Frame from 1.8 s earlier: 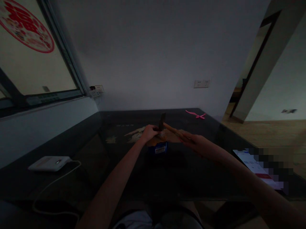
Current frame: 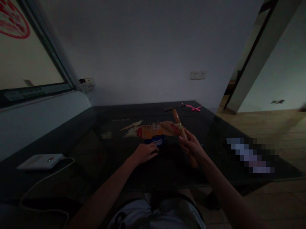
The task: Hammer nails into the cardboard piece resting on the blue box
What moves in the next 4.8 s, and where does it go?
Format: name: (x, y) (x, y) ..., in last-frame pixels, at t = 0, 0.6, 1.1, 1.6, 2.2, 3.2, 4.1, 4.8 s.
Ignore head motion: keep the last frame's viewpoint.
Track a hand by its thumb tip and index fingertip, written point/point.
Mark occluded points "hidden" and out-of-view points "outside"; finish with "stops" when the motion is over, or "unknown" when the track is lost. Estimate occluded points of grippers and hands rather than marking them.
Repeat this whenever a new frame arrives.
wooden-handled hammer: (182, 130) (181, 131) (181, 130) (181, 131) (182, 130) (179, 132) (180, 124) (178, 124)
small metal nail: hidden (159, 142) (162, 147) (166, 151) (159, 129) (158, 124) stops
left hand: (157, 153)/(159, 151) (159, 150)/(159, 149) (164, 151)/(164, 149) (165, 154)/(166, 149) (160, 129)/(158, 129) (160, 123)/(158, 123) stops

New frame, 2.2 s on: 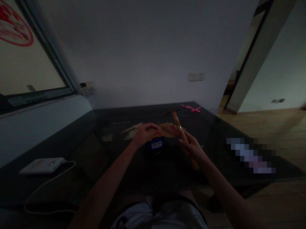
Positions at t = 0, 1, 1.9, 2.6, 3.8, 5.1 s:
wooden-handled hammer: (182, 132) (179, 134) (180, 126) (177, 126) (174, 127) (174, 127)
left hand: (159, 131)/(158, 131) (160, 125)/(158, 125) (157, 126)/(158, 125) (158, 126)/(158, 125) stops

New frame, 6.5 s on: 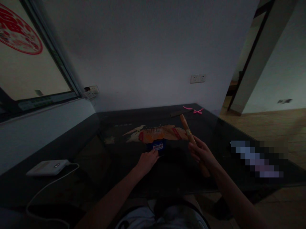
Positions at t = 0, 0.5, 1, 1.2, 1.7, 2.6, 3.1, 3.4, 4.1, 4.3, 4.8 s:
wooden-handled hammer: (190, 137) (189, 138) (188, 139) (189, 138) (188, 136) (185, 130) (180, 126) (178, 129) (177, 130) (178, 127) (180, 125)
small metal nail: hidden (163, 157) (162, 155) (163, 157) (161, 131) (161, 127) stops
left hand: (159, 157)/(157, 157) (160, 157)/(160, 158) (162, 156)/(162, 156) (162, 157)/(162, 156) (161, 132)/(159, 132) (161, 127)/(160, 126) (160, 128)/(161, 128) stops
right hand: (190, 144)/(187, 135) (189, 145)/(186, 136) (188, 146)/(185, 136) (188, 145)/(185, 137) (187, 143)/(184, 134) (184, 138)/(181, 130) (183, 138)/(177, 128) (185, 142)/(177, 131) (186, 141)/(178, 131) (185, 137)/(178, 132) (186, 136)/(179, 129)

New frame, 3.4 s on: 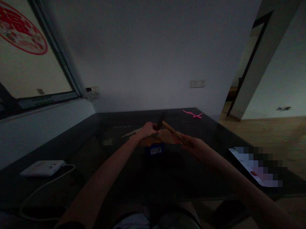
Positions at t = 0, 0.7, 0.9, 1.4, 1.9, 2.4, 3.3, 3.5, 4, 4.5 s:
wooden-handled hammer: (176, 134) (175, 134) (176, 131) (178, 129) (180, 127) (173, 130) (164, 131) stops
left hand: (159, 132)/(160, 131) (159, 134)/(161, 132) (159, 134)/(160, 133) (159, 134)/(159, 133) (157, 134)/(158, 131) (147, 135)/(147, 130) (146, 133)/(146, 134) stops
right hand: (183, 147)/(175, 136) (184, 146)/(176, 136) (183, 142)/(176, 136) (184, 140)/(177, 133) (185, 140)/(180, 134) (176, 142)/(171, 135) unknown

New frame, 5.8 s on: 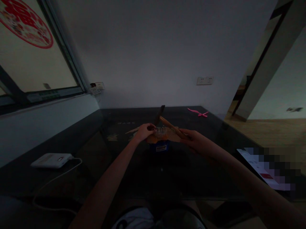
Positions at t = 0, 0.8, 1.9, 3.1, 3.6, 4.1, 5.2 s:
wooden-handled hammer: (175, 129) (175, 130) (210, 152) (217, 161) (202, 153) (201, 149) (199, 147)
brown cardboard piece: (167, 135) (167, 135) (167, 135) (183, 131) (198, 129) (199, 128) (203, 129)
blue box: (160, 147) (160, 147) (160, 147) (174, 143) (188, 137) (189, 137) (192, 137)
left hand: (156, 131)/(156, 129) (158, 131)/(157, 130) (144, 147)/(142, 141) (173, 144)/(166, 134) (186, 140)/(182, 131) (188, 141)/(181, 132) (190, 143)/(183, 135)
right hand: (179, 141)/(173, 133) (179, 143)/(173, 137) (208, 157)/(202, 147) (212, 161)/(208, 159) (200, 155)/(197, 152) (197, 151)/(195, 148) (198, 149)/(196, 145)

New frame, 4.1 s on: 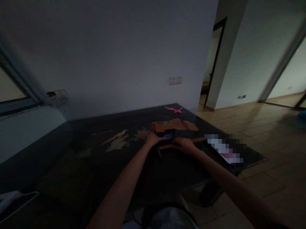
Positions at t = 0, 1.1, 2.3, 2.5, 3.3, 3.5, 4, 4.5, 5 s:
left hand: (166, 139)/(159, 132) (167, 140)/(161, 134) (166, 137)/(159, 131) (157, 139)/(152, 131) (123, 140)/(128, 136) (124, 141)/(127, 136) (127, 140)/(129, 136) stops

